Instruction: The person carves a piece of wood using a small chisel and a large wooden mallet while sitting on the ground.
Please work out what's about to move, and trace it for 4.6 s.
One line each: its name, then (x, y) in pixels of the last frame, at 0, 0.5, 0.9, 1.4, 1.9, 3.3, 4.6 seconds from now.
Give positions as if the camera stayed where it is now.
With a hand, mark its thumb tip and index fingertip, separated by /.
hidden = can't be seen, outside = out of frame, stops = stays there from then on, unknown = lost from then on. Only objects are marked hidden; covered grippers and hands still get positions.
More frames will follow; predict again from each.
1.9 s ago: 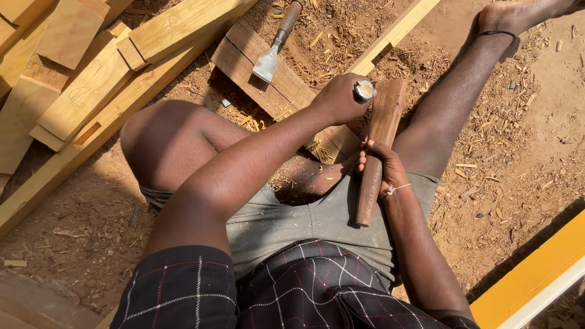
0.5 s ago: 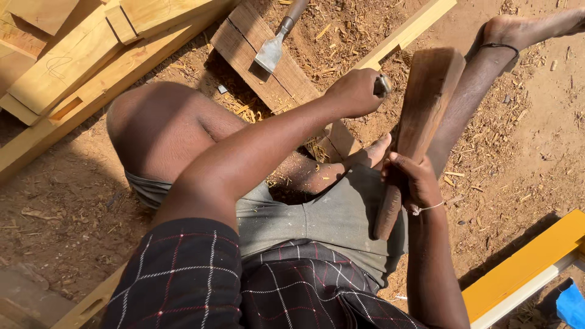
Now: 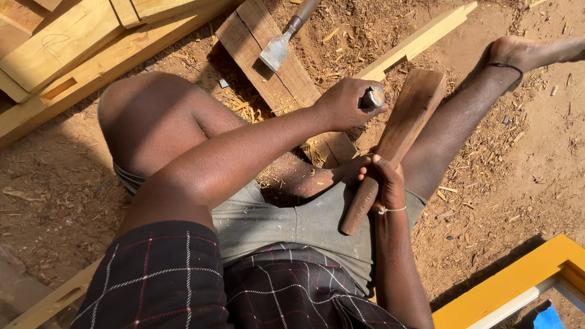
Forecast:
large wooden mallet: (397, 146) (513, 120) (491, 94) (455, 91) (406, 111) (404, 147) (417, 146)
narrow metal-handled chisel: (368, 101) (382, 88) (379, 93) (376, 88) (369, 96) stops
left hand: (386, 110)/(379, 94) (397, 101)/(392, 90) (397, 102)/(384, 97) (391, 100)/(379, 95) (387, 108)/(380, 98) (381, 110)/(383, 103) (385, 112)/(375, 100)
right hand: (375, 155)/(374, 150) (469, 125)/(493, 112) (437, 121)/(475, 107) (415, 126)/(449, 111) (400, 155)/(426, 129) (386, 152)/(387, 152) (395, 187)/(421, 168)

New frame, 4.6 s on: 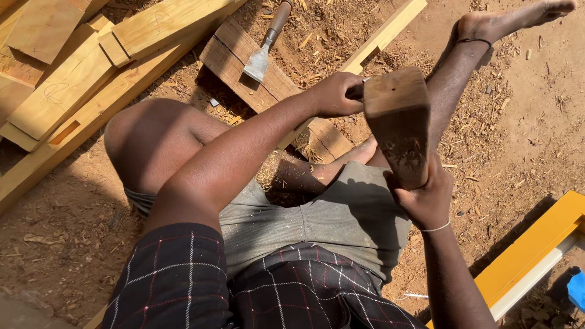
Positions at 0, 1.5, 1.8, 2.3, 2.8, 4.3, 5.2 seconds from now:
large wooden mallet: (402, 133) (413, 145) (411, 143) (541, 201) (394, 97) (353, 144) (571, 242)
narrow metal-handled chisel: (355, 92) (363, 61) (336, 80) (347, 97) (347, 95) (327, 96) (339, 80)
left hand: (369, 106)/(358, 96) (365, 81)/(364, 73) (347, 104)/(340, 85) (354, 114)/(358, 92) (357, 111)/(355, 102) (348, 104)/(331, 105) (364, 93)/(348, 96)
right hand: (388, 175)/(410, 153) (402, 151)/(394, 149) (397, 151)/(393, 148) (474, 171)/(513, 157) (391, 143)/(416, 132) (345, 143)/(340, 153) (545, 234)/outside

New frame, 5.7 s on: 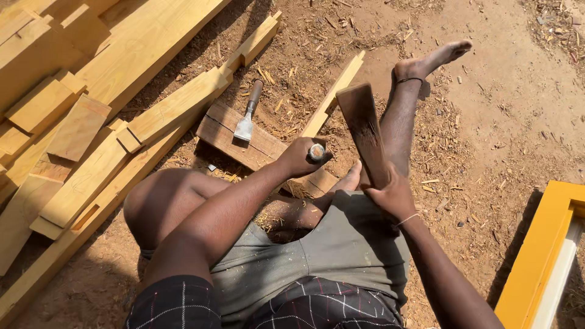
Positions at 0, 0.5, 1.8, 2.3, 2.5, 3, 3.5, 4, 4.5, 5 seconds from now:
large wooden mallet: (369, 146) (354, 176) (356, 171) (462, 152) (331, 127) (465, 143) (361, 160) (346, 171) (341, 173) (342, 174)
narrow metal-handled chisel: (313, 155) (312, 152) (321, 145) (310, 139) (302, 143) (309, 141) (313, 152) (312, 163) (310, 146) (289, 168)
left hand: (329, 158)/(318, 156) (331, 153)/(318, 154) (342, 152)/(328, 150) (330, 143)/(321, 148) (325, 143)/(321, 144) (324, 146)/(319, 141) (325, 154)/(317, 154) (320, 163)/(311, 164) (319, 155)/(319, 149) (296, 175)/(296, 164)
right hand: (364, 185)/(377, 163) (346, 183)/(349, 183) (343, 193)/(347, 193) (432, 143)/(455, 128) (365, 151)/(371, 138) (467, 124)/(462, 125) (343, 181)/(344, 181) (336, 174)/(336, 180) stops

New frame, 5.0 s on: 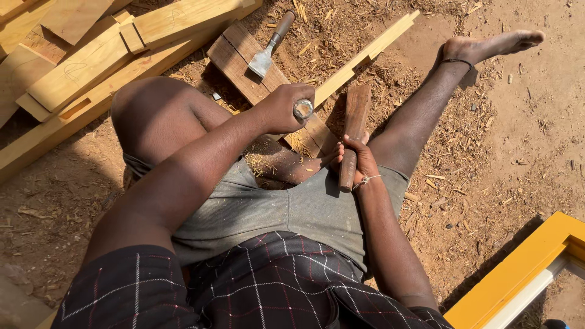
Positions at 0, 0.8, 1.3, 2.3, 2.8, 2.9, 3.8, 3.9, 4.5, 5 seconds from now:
large wooden mallet: (353, 135) (353, 138) (355, 137) (401, 104) (358, 117) stops
narrow metal-handled chisel: (300, 111) (277, 136) (284, 125) (334, 71) (325, 50) (325, 56) (305, 65) (298, 61) (297, 66) (312, 98)
left hand: (306, 120)/(309, 108) (279, 143)/(288, 134) (307, 133)/(292, 124) (345, 80)/(334, 79) (343, 57)/(328, 58) (347, 63)/(330, 63) (334, 65)/(317, 71) (327, 57)/(313, 64) (321, 57)/(312, 66) (335, 99)/(320, 99)
right hand: (347, 136)/(343, 142) (347, 136)/(344, 141) (349, 136)/(343, 142) (366, 126)/(366, 128) (349, 126)/(349, 131) (346, 124)/(347, 129) stops

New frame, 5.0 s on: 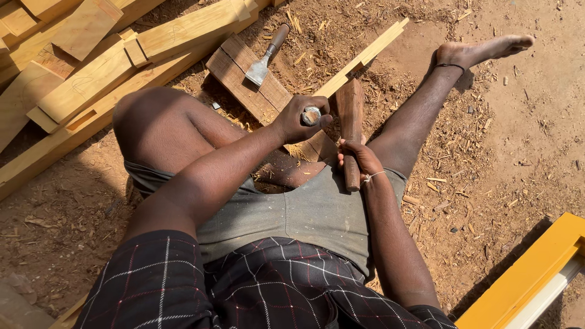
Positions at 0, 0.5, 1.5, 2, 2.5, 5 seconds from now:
large wooden mallet: (351, 133) (358, 126) (368, 137) (355, 134) (352, 133) (311, 135)
narrow metal-handled chisel: (309, 118) (319, 106) (297, 69) outside outside (80, 326)
left hand: (332, 119)/(317, 119) (331, 112)/(325, 110) (307, 74)/(301, 59) (41, 292)/(31, 292) outside (95, 321)/(93, 317)
right hand: (344, 140)/(342, 146) (348, 143)/(347, 146) (360, 149)/(359, 154) (355, 143)/(353, 153) (350, 140)/(348, 150) (294, 143)/(307, 154)

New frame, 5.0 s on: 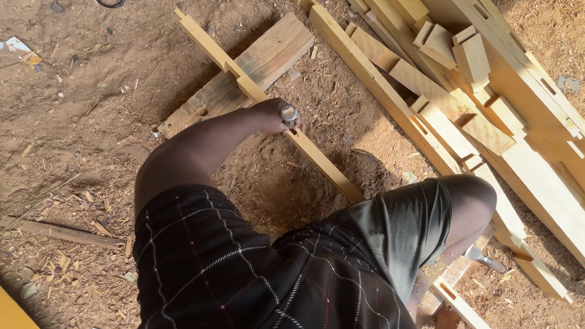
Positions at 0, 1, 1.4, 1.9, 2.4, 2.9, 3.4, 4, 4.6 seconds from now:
large wooden mallet: (447, 318) outside outside outside outside outside (425, 326) stops
narrow metal-handled chisel: (289, 117) (294, 121) (295, 122) (284, 122) (283, 117) (400, 132) (474, 307) (441, 310) (450, 302)
left hand: (290, 127)/(294, 126) (293, 132)/(300, 126) (293, 131)/(297, 129) (281, 135)/(296, 133) (285, 129)/(297, 125) (432, 169)/(437, 163) (463, 316)/(464, 308) (451, 302)/(442, 298) (445, 302)/(449, 301)
right hand: (439, 301)/(421, 309) (439, 317)/(420, 327) (438, 326)/outside outside outside outside/(382, 328) outside outside outside

